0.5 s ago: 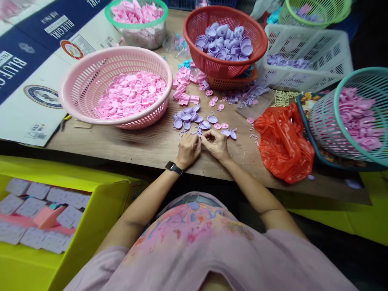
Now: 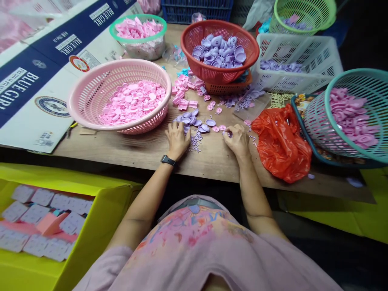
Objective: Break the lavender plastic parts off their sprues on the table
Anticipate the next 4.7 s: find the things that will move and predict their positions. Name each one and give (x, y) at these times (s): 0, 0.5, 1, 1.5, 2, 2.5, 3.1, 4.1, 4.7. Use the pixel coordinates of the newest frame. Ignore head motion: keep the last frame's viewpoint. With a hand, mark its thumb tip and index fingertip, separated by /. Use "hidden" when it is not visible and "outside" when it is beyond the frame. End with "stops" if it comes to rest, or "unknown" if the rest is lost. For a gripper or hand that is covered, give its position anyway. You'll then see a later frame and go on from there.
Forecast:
lavender plastic dish-shaped part: hidden (187, 130) (187, 138) (191, 139) (195, 142) (195, 140) (195, 143) (205, 140) (231, 139)
left hand: (191, 130)/(187, 128) (187, 131)/(189, 133) (189, 135)/(184, 133) (191, 140)/(187, 138) (195, 140)/(194, 139) (194, 140)/(195, 141) (196, 142)/(195, 146) (201, 145)/(199, 141) (179, 128)/(179, 127)
right hand: (226, 132)/(224, 133) (200, 142)/(198, 143) (200, 143)/(197, 144) (201, 140)/(199, 140) (203, 136)/(203, 134) (199, 139)/(199, 139) (198, 141)/(200, 143) (208, 137)/(208, 139) (208, 138)/(207, 138)

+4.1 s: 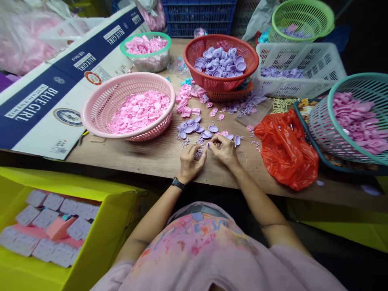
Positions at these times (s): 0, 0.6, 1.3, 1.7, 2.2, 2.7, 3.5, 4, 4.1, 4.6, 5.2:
lavender plastic dish-shaped part: (207, 145) (234, 145) (235, 150) stops
lavender plastic dish-shaped part: hidden (182, 133) (190, 145) (194, 148) (198, 152) (198, 152) (199, 154) (197, 151) (195, 150) (198, 149) (200, 150)
left hand: (204, 150)/(202, 147) (182, 135)/(183, 133) (191, 141)/(189, 142) (194, 144)/(193, 143) (199, 148)/(198, 148) (199, 148)/(198, 148) (198, 152)/(200, 150) (197, 148)/(198, 147) (196, 147)/(197, 147) (199, 149)/(200, 149) (200, 152)/(201, 154)
right hand: (211, 143)/(211, 145) (211, 144)/(210, 144) (204, 150)/(203, 151) (206, 147)/(205, 146) (202, 147)/(201, 148) (203, 147)/(201, 148) (203, 152)/(200, 152) (204, 145)/(202, 142) (204, 143)/(202, 143) (202, 146)/(202, 149) (202, 147)/(203, 152)

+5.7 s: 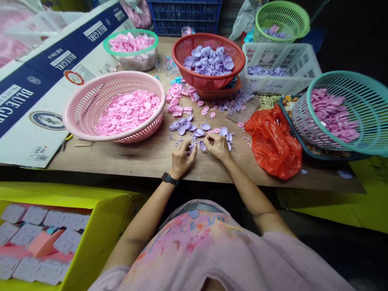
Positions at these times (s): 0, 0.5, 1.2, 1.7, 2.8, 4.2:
lavender plastic dish-shaped part: (202, 145) (220, 142) (229, 145) stops
lavender plastic dish-shaped part: hidden hidden (179, 132) (180, 137) (182, 141) (187, 141)
left hand: (196, 147)/(194, 143) (201, 136)/(205, 132) (182, 130)/(178, 130) (183, 135)/(179, 137) (185, 136)/(181, 138) (186, 140)/(188, 140)
right hand: (205, 139)/(206, 143) (218, 132)/(221, 137) (198, 143)/(195, 142) (200, 141)/(199, 142) (203, 142)/(202, 143) (195, 140)/(196, 138)

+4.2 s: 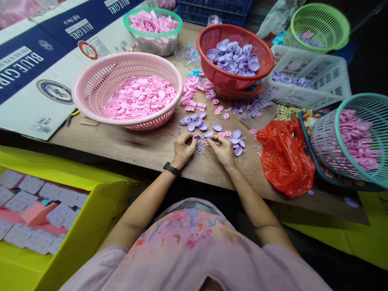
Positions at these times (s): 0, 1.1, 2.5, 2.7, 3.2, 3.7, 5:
lavender plastic dish-shaped part: (198, 139) (203, 142) (204, 142) (206, 141) (232, 142) (239, 152) (239, 152)
lavender plastic dish-shaped part: hidden hidden hidden hidden hidden (199, 128) (195, 142)
left hand: (196, 138)/(197, 138) (203, 145)/(205, 144) (202, 144)/(205, 142) (204, 144)/(206, 141) (208, 134)/(205, 135) (200, 130)/(202, 130) (194, 142)/(196, 140)
right hand: (206, 140)/(207, 138) (207, 144)/(205, 147) (206, 143)/(204, 148) (207, 142)/(206, 148) (228, 138)/(228, 142) (215, 139)/(212, 137) (211, 144)/(210, 144)

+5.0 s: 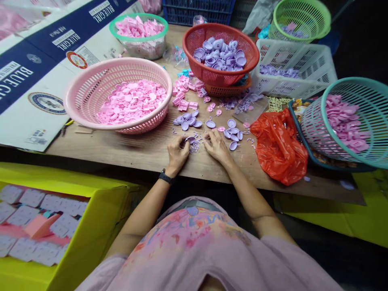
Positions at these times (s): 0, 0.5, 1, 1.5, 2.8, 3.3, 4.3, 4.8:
right hand: (205, 141)/(204, 141) (204, 141)/(203, 141) (205, 143)/(203, 142) (205, 143)/(204, 143) (203, 144)/(202, 146) (202, 142)/(202, 144) (194, 135)/(195, 133) (190, 140)/(191, 141)

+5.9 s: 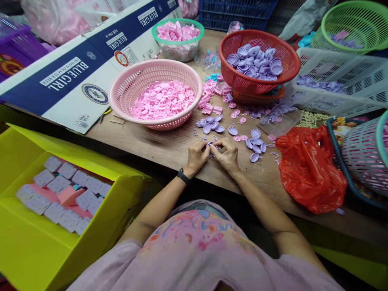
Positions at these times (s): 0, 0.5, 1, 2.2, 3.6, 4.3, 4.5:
lavender plastic dish-shaped part: (209, 144) (211, 146) (226, 141) (253, 147) stops
lavender plastic dish-shaped part: hidden hidden hidden (208, 131) (215, 140) stops
left hand: (208, 145)/(211, 145) (208, 147)/(211, 147) (217, 150)/(217, 143) (208, 133)/(207, 131) (216, 139)/(217, 139) stops
right hand: (212, 145)/(213, 148) (211, 146)/(212, 150) (226, 141)/(225, 141) (222, 141)/(222, 143) (219, 140)/(218, 143) stops

